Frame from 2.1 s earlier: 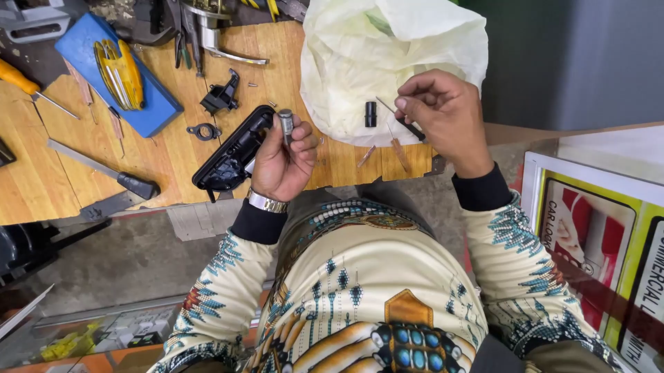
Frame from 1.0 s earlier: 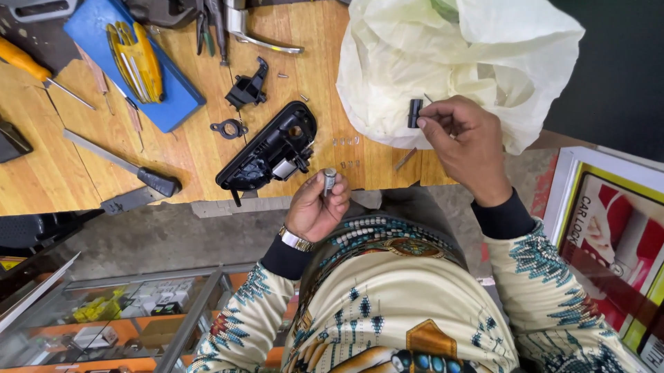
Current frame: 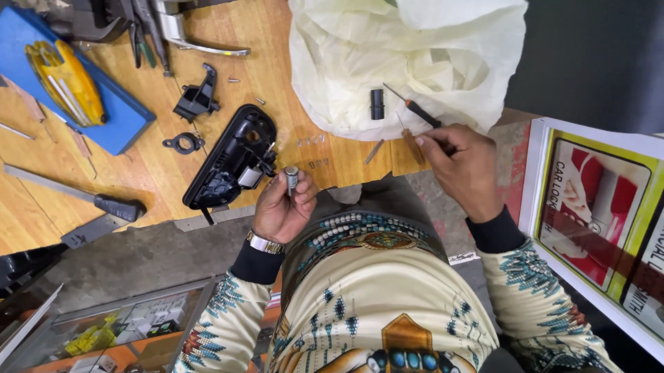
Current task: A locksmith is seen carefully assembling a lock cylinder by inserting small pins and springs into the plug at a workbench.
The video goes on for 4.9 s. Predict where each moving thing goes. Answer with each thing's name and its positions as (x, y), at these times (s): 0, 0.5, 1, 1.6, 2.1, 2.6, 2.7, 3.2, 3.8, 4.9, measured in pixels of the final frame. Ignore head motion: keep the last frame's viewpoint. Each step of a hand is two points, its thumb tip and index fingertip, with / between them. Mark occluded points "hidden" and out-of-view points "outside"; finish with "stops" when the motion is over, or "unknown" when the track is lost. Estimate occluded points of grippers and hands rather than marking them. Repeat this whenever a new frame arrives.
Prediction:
silver lock cylinder plug: (292, 179) (289, 186) (294, 190) (304, 187) (319, 171) (329, 166) (332, 169) (331, 176) (337, 174) (347, 171)
thin brass key blade: (373, 151) (373, 151) (373, 151) (373, 151) (373, 148) (381, 132) (389, 129) (370, 147) (368, 156) (364, 161)
left hand: (283, 175)/(300, 175) (279, 180)/(299, 181) (286, 186)/(302, 185) (296, 182)/(311, 182) (312, 163)/(323, 167) (324, 159)/(337, 162) (326, 161)/(337, 165) (326, 169)/(334, 174) (333, 165)/(342, 167) (342, 164)/(351, 163)
right hand: (421, 135)/(424, 133) (421, 131)/(419, 130) (391, 139)/(390, 135) (373, 144)/(382, 156) (374, 147)/(378, 147) (388, 133)/(385, 127) (386, 132)/(386, 124) (375, 151)/(372, 139) (379, 154)/(371, 147) (379, 153)/(371, 152)

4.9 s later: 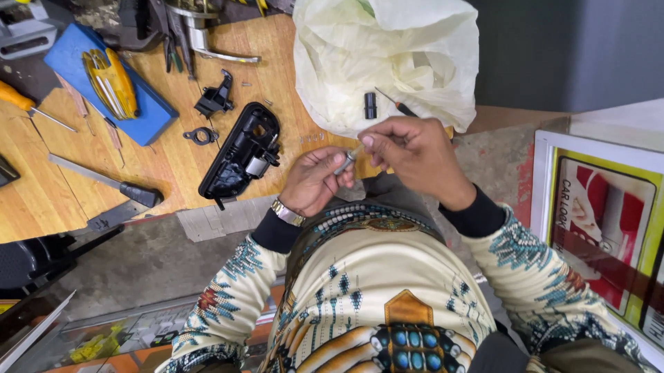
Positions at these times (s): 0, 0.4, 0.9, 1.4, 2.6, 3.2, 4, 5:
silver lock cylinder plug: (345, 164) (338, 155) (340, 169) (344, 184) (336, 166) (327, 163) (320, 160) (325, 168)
thin brass key blade: (358, 148) (352, 137) (352, 155) (359, 173) (345, 148) (332, 144) (329, 143) (355, 127)
left hand: (340, 157)/(349, 157) (334, 146)/(343, 147) (338, 163)/(347, 165) (344, 180)/(351, 181) (332, 158)/(348, 162) (323, 154)/(342, 162) (316, 151)/(331, 162) (320, 159)/(337, 168)
right hand: (370, 138)/(363, 138) (362, 122)/(356, 127) (360, 143)/(354, 146) (367, 164)/(358, 165) (356, 137)/(349, 139) (346, 133)/(338, 136) (348, 126)/(342, 133) (364, 119)/(363, 113)

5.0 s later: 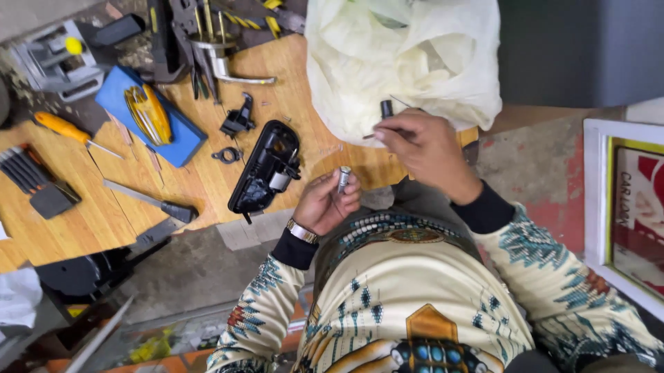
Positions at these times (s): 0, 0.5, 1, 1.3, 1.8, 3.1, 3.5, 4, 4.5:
silver lock cylinder plug: (343, 178) (349, 217) (333, 210) (336, 201) (339, 186) (354, 193) (348, 201) (348, 205) (296, 218)
thin brass key blade: (371, 136) (386, 171) (392, 163) (393, 161) (389, 154) hidden hidden hidden hidden
left hand: (338, 170)/(356, 178) (344, 209)/(359, 216) (329, 203)/(344, 210) (332, 191)/(347, 201) (335, 177)/(349, 188) (353, 185)/(363, 193) (346, 193)/(360, 201) (343, 198)/(361, 203) (292, 212)/(301, 216)
right hand: (377, 129)/(376, 124) (396, 172)/(392, 166) (400, 166)/(399, 157) (400, 162)/(399, 156) (401, 148)/(395, 143) (311, 133)/(309, 131) (292, 141)/(314, 153) (290, 136)/(313, 152) (291, 121)/(311, 127)

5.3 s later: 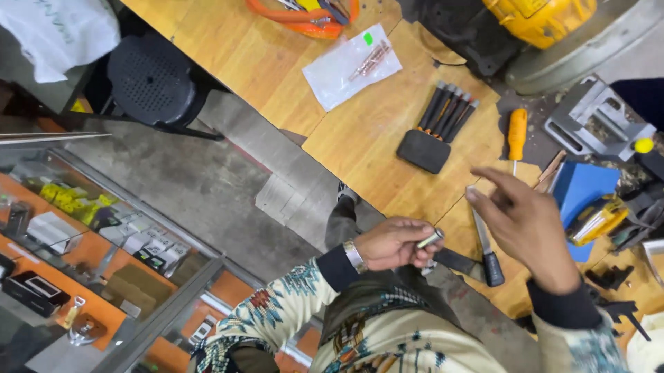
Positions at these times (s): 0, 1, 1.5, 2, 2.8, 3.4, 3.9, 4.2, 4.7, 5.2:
silver lock cylinder plug: (430, 239) (371, 195) (365, 191) (339, 173) (361, 160) (420, 179) (447, 215) (461, 236) (448, 232) (449, 231)
thin brass key blade: hidden hidden hidden hidden hidden hidden hidden hidden (528, 328) (544, 336)
small plastic packet with green sticker: (352, 68) (338, 108) (331, 108) stops
left hand: (432, 231)/(442, 243) (372, 187)/(374, 194) (366, 182)/(373, 193) (340, 163)/(347, 179) (361, 151)/(366, 165) (423, 170)/(419, 187) (447, 206)/(449, 223) (463, 228)/(463, 242) (449, 224)/(450, 237) (450, 220)/(452, 236)
right hand: (471, 194)/(474, 175) (349, 125)/(353, 90) (411, 151)/(440, 133) (392, 158)/(413, 136) (434, 249)/(433, 236) (456, 275)/(456, 267) (474, 305)/(473, 291) (488, 323)/(483, 308) (526, 340)/(532, 335) (541, 335)/(549, 331)

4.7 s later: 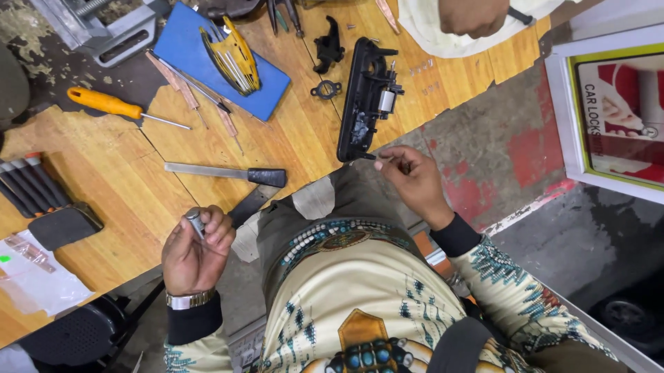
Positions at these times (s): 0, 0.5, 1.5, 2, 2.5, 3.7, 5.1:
silver lock cylinder plug: (196, 223) (187, 227) (191, 216) (197, 207) (200, 203) (215, 204) (235, 206)
black car door handle assembly: (364, 100) (364, 100) (364, 100) (364, 100) (364, 100) (373, 115) (353, 110)
left hand: (185, 220)/(204, 221) (175, 223)/(196, 225) (182, 210)/(201, 217) (187, 202)/(207, 208) (191, 197)/(210, 204) (207, 201)/(224, 204) (226, 197)/(243, 206)
right hand: (378, 167)/(381, 156) (370, 158)/(369, 149) (329, 155)/(329, 151) (331, 157)/(331, 149) (426, 107)/(429, 87) (419, 93)/(413, 90) (430, 132)/(428, 125)

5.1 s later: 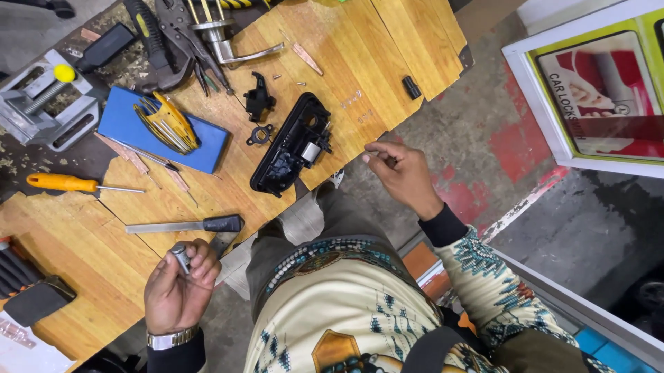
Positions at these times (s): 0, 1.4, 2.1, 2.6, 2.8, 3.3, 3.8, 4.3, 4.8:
silver lock cylinder plug: (183, 259) outside outside (286, 301) (289, 264) (261, 230) (230, 206) (259, 187) (270, 180)
left hand: (173, 252)/(191, 258) outside/(278, 368) outside (273, 300)/(292, 296) (277, 263)/(295, 260) (249, 232)/(269, 229) (215, 203)/(239, 204) (244, 184)/(267, 183) (260, 177)/(279, 180)
right hand: (365, 157)/(364, 150) (442, 234)/(440, 229) (437, 246)/(435, 241) (431, 175)/(427, 173) (438, 130)/(434, 126) (417, 50)/(409, 44) (394, 48)/(386, 45) (409, 38)/(400, 36) (401, 40)/(396, 39)

